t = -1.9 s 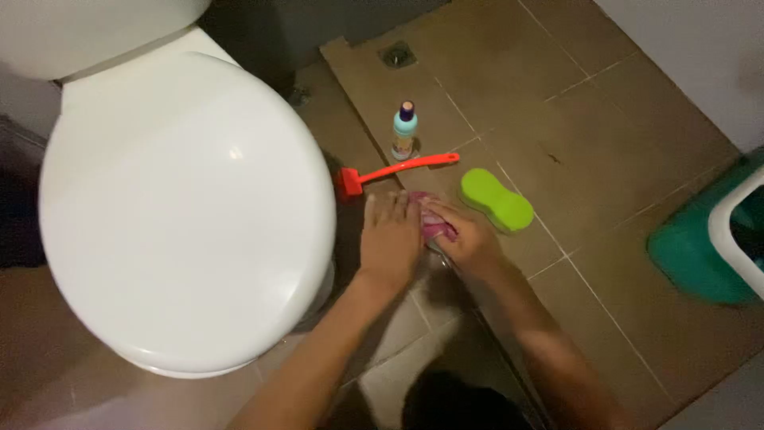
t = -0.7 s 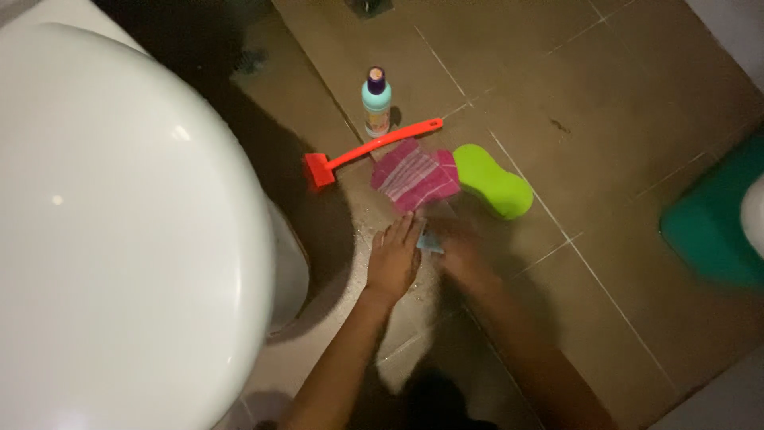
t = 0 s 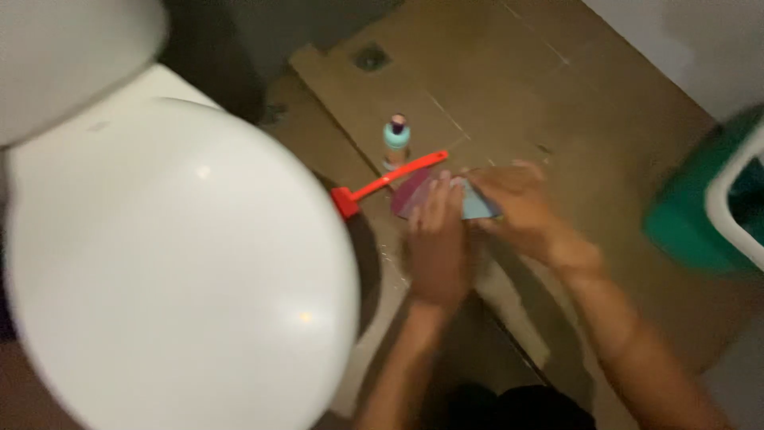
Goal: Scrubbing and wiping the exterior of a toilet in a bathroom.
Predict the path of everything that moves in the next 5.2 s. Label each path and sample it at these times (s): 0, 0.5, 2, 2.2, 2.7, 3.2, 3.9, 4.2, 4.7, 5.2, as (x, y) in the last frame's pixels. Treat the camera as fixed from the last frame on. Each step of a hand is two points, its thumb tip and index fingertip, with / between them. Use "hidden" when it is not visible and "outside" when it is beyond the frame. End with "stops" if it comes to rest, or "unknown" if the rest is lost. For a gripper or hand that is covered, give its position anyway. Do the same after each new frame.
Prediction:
light blue scrub brush: (475, 203) (244, 212) (92, 127) (99, 136) outside outside outside outside outside outside
left hand: (468, 225)/(455, 181) (246, 242)/(194, 178) (72, 252)/(45, 218) outside outside outside outside outside outside outside
right hand: (478, 224)/(470, 177) (265, 234)/(216, 177) (122, 141)/(60, 102) (132, 147)/(72, 106) outside outside outside outside outside outside

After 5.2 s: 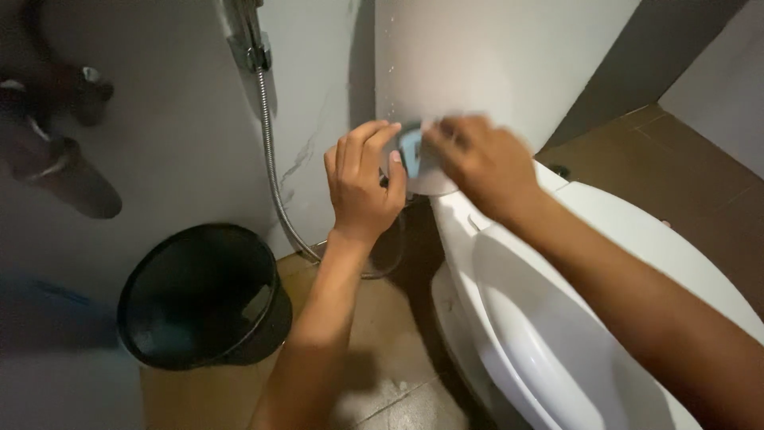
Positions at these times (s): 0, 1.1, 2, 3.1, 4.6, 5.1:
light blue scrub brush: (420, 150) (455, 83) (436, 151) (447, 123) (426, 180) (416, 143)
left hand: (394, 156)/(393, 126) (411, 164)/(414, 135) (412, 161)/(411, 128) (430, 144)/(417, 116) (403, 159)/(392, 125) (398, 159)/(387, 123)
right hand: (448, 156)/(427, 131) (472, 119)/(469, 56) (455, 162)/(439, 128) (463, 145)/(454, 97) (449, 190)/(425, 160) (437, 155)/(423, 118)

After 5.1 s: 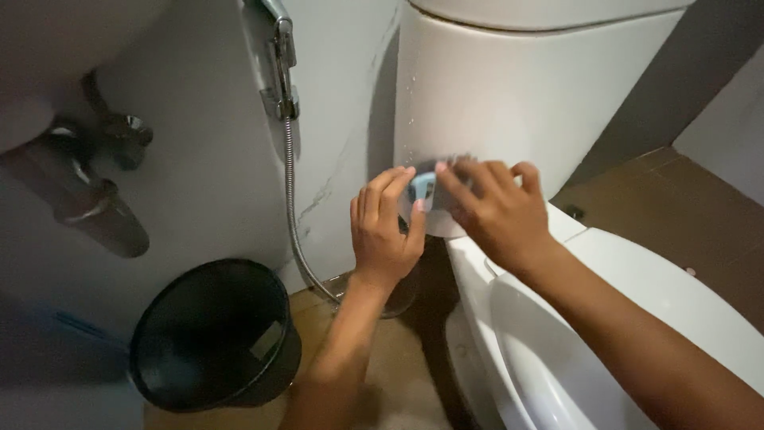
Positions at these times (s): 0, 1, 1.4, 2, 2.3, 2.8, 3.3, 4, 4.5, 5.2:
light blue scrub brush: (434, 189) (458, 161) (464, 170) (451, 209) (520, 92) (449, 229) (450, 168) (469, 143) (452, 220) (481, 194)
left hand: (417, 204)/(407, 171) (423, 208)/(420, 174) (426, 212)/(426, 177) (430, 214)/(429, 180) (426, 212)/(424, 178) (426, 210)/(424, 177) (418, 210)/(412, 175) (416, 207)/(413, 176) (433, 214)/(431, 183) (456, 218)/(453, 184)
right hand: (454, 200)/(442, 166) (470, 184)/(470, 133) (478, 193)/(475, 149) (468, 225)/(458, 187) (515, 133)/(536, 69) (469, 234)/(450, 208) (466, 192)/(458, 144) (477, 175)/(477, 125) (470, 235)/(459, 200) (489, 207)/(490, 169)

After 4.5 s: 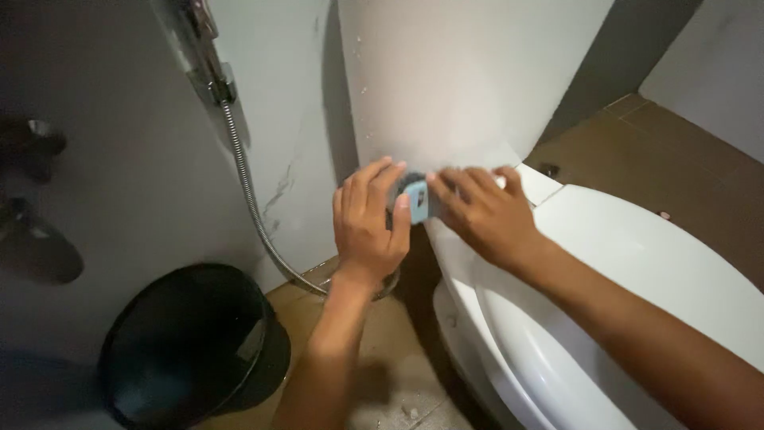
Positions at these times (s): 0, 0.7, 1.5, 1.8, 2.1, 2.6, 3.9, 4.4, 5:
light blue scrub brush: (425, 201) (452, 170) (456, 155) (428, 235) (428, 194) (417, 219) (507, 38) (448, 227) (527, 36)
left hand: (403, 197)/(397, 164) (428, 199)/(421, 163) (400, 195)/(395, 165) (399, 198)/(393, 168) (397, 196)/(391, 165) (390, 199)/(384, 167) (428, 204)/(426, 167) (434, 205)/(435, 169) (443, 200)/(443, 166)
right hand: (445, 214)/(429, 179) (462, 183)/(459, 142) (470, 182)/(465, 131) (449, 243)/(430, 208) (450, 214)/(433, 167) (438, 233)/(420, 196) (520, 94)/(532, 21) (467, 232)/(445, 205) (543, 84)/(549, 18)

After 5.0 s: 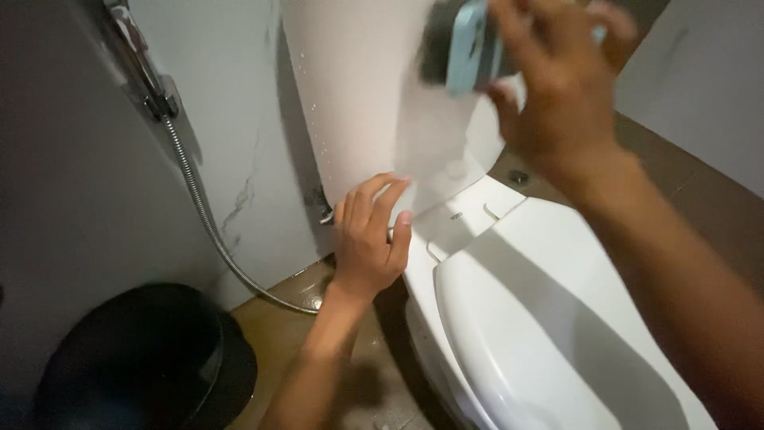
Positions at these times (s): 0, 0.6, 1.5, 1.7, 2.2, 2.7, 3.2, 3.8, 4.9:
light blue scrub brush: (480, 47) (427, 166) (416, 212) (431, 136) (425, 176) (430, 163) (434, 141) (435, 147) (449, 132)
left hand: (404, 215)/(403, 180) (393, 215)/(389, 180) (392, 219)/(387, 186) stops
right hand: (500, 94)/(498, 29) (455, 179)/(429, 136) (449, 214)/(415, 188) (457, 151)/(436, 108) (450, 192)/(427, 148) (459, 174)/(432, 133) (456, 159)/(441, 110) (456, 168)/(438, 117) (461, 158)/(456, 106)

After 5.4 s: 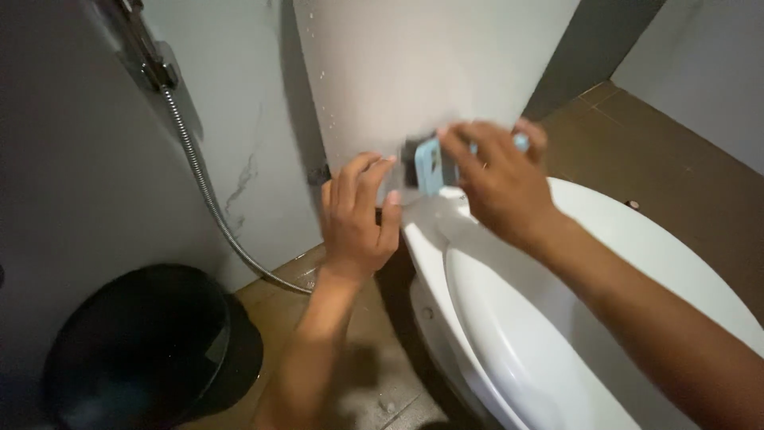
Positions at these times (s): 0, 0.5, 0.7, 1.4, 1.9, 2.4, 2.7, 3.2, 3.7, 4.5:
light blue scrub brush: (441, 164) (467, 77) (463, 84) (400, 202) (400, 209) (409, 211) (402, 183) (396, 188) (393, 190) (390, 177)
left hand: (392, 195)/(387, 159) (396, 195)/(393, 160) (396, 192)/(391, 159) (388, 231)/(383, 180) (380, 237)/(375, 193) (387, 240)/(380, 193) (377, 215)/(368, 167) (373, 220)/(365, 171) (371, 222)/(360, 172) (365, 209)/(351, 160)
right hand: (456, 177)/(442, 131) (479, 111)/(477, 44) (469, 116)/(479, 42) (417, 220)/(400, 177) (408, 234)/(413, 177) (433, 226)/(431, 190) (437, 201)/(440, 171) (433, 202)/(431, 176) (429, 198)/(426, 174) (433, 192)/(426, 175)

